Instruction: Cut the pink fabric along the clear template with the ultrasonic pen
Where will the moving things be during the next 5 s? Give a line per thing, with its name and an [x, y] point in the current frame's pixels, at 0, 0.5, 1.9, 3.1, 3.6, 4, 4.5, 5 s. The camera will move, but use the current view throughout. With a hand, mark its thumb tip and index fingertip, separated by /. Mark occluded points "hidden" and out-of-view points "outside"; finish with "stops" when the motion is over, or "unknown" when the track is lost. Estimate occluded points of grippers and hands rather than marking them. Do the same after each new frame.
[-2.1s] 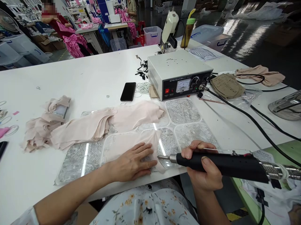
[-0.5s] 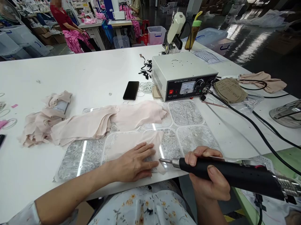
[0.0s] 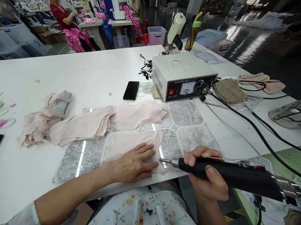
black ultrasonic cutting pen: [228, 174] [227, 173] [223, 163] hidden [212, 163] [222, 170] [237, 181] [254, 189]
sheer pink fabric piece: [134, 144] [132, 143] [132, 142] [115, 157] [102, 162] [99, 148] [101, 153] [104, 152]
left hand: [151, 176]/[159, 165] [152, 173]/[159, 165] [152, 174]/[159, 165] [93, 162]/[104, 156] [128, 138]/[131, 133] [141, 125]/[141, 128] [142, 147]/[144, 146] [151, 162]/[162, 157]
right hand: [208, 165]/[205, 159] [207, 162]/[204, 158] [204, 157]/[203, 150] unknown

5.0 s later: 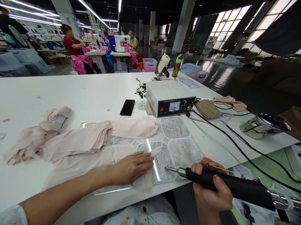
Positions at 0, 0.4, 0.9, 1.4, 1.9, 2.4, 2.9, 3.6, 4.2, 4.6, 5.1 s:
black ultrasonic cutting pen: [228, 186] [221, 175] [214, 163] [209, 158] [207, 156] [204, 154] [202, 152] [201, 151] [203, 153] [204, 155] [201, 154]
sheer pink fabric piece: [101, 164] [108, 158] [108, 157] [106, 158] [106, 158] [106, 158] [105, 160] stops
left hand: [146, 173]/[156, 167] [148, 160]/[157, 156] [148, 162]/[156, 157] [149, 162]/[156, 157] [149, 162]/[156, 158] [149, 162]/[156, 158] [149, 163]/[156, 158] [149, 163]/[155, 158] [149, 163]/[155, 158] [148, 163]/[155, 159] [147, 165]/[153, 160]
right hand: [215, 177]/[210, 165] [209, 167]/[206, 157] [204, 159]/[202, 150] [201, 157]/[198, 147] [199, 155]/[196, 147] [196, 152]/[195, 148] [194, 151]/[194, 145] [193, 151]/[193, 146] [194, 151]/[195, 147] [194, 151]/[193, 148] [191, 151]/[189, 147]

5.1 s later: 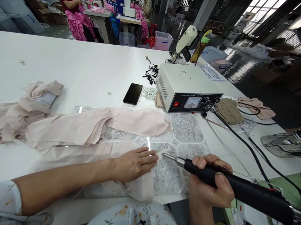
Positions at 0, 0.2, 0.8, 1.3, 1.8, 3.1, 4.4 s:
black ultrasonic cutting pen: [234, 184] [225, 180] [225, 181] [230, 188] [237, 188] hidden [251, 205]
left hand: [150, 170]/[157, 165] [150, 171]/[158, 165] [150, 170]/[158, 165] [150, 170]/[158, 165] [149, 169]/[156, 163] [154, 175]/[156, 172] [151, 175]/[163, 164]
right hand: [215, 174]/[214, 168] [207, 170]/[207, 164] [208, 171]/[208, 166] [212, 178]/[211, 172] [216, 176]/[217, 169] unknown

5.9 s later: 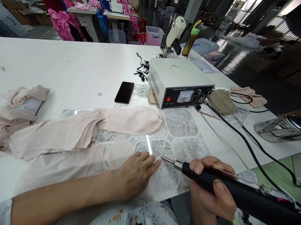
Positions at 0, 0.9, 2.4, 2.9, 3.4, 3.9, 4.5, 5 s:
black ultrasonic cutting pen: [233, 191] [227, 188] [254, 213] outside outside outside [249, 223] [252, 224]
sheer pink fabric piece: [93, 166] [93, 166] [87, 167] [91, 169] [99, 170] [98, 171] [96, 169] [97, 169]
left hand: [148, 174]/[160, 161] [148, 173]/[159, 164] [140, 158]/[146, 155] [147, 163]/[152, 162] [155, 171]/[155, 167] [155, 173]/[156, 167] [155, 174]/[155, 167] [153, 175]/[153, 169]
right hand: [215, 179]/[213, 170] [209, 177]/[209, 171] [228, 194]/[227, 185] [232, 206]/[227, 195] [228, 217]/[223, 203] [231, 217]/[229, 206] [231, 216]/[228, 204] [233, 220]/[230, 208]

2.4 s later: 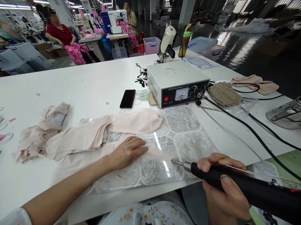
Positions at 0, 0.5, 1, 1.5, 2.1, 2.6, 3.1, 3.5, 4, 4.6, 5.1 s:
black ultrasonic cutting pen: [245, 188] [246, 196] [239, 198] [242, 195] [237, 194] [239, 195] [238, 195] [228, 180] [218, 171] [214, 169] [211, 166]
sheer pink fabric piece: [101, 160] [104, 160] [110, 161] [109, 162] [108, 160] [108, 161] [107, 161] [106, 161] stops
left hand: [144, 153]/[150, 151] [150, 156]/[155, 156] [158, 163]/[158, 159] [159, 165]/[159, 160] [159, 167]/[159, 161] [157, 168]/[157, 162] [157, 168]/[155, 165] stops
right hand: [221, 174]/[220, 167] [221, 182]/[218, 173] [217, 190]/[212, 179] [220, 190]/[218, 181] [221, 190]/[218, 180] [222, 192]/[219, 183] [224, 192]/[219, 181] [209, 176]/[207, 167] [201, 165]/[200, 158] [197, 164]/[196, 160] [193, 159]/[194, 156]

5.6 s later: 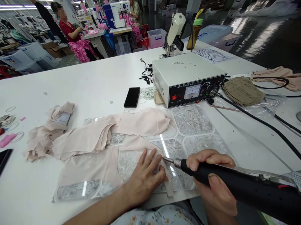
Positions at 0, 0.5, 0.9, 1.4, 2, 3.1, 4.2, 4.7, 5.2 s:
black ultrasonic cutting pen: [235, 182] [234, 181] outside [279, 224] [255, 195] [231, 176] [260, 190] outside outside
sheer pink fabric piece: [108, 164] [107, 164] [107, 169] [105, 165] [108, 161] [107, 163] [112, 163] [120, 166] [126, 169]
left hand: [164, 175]/[163, 171] [164, 174]/[162, 171] [152, 162]/[159, 159] [152, 151]/[148, 154] [148, 150]/[160, 149] [150, 156]/[160, 154] [156, 165]/[160, 162] [169, 167]/[170, 165] [176, 165]/[174, 169]
right hand: [210, 171]/[210, 165] [209, 168]/[209, 164] [250, 212]/[240, 199] [238, 201]/[237, 188] [224, 174]/[229, 165] [206, 162]/[208, 155] [229, 171]/[233, 161] [271, 205]/[265, 187] outside/[286, 207]

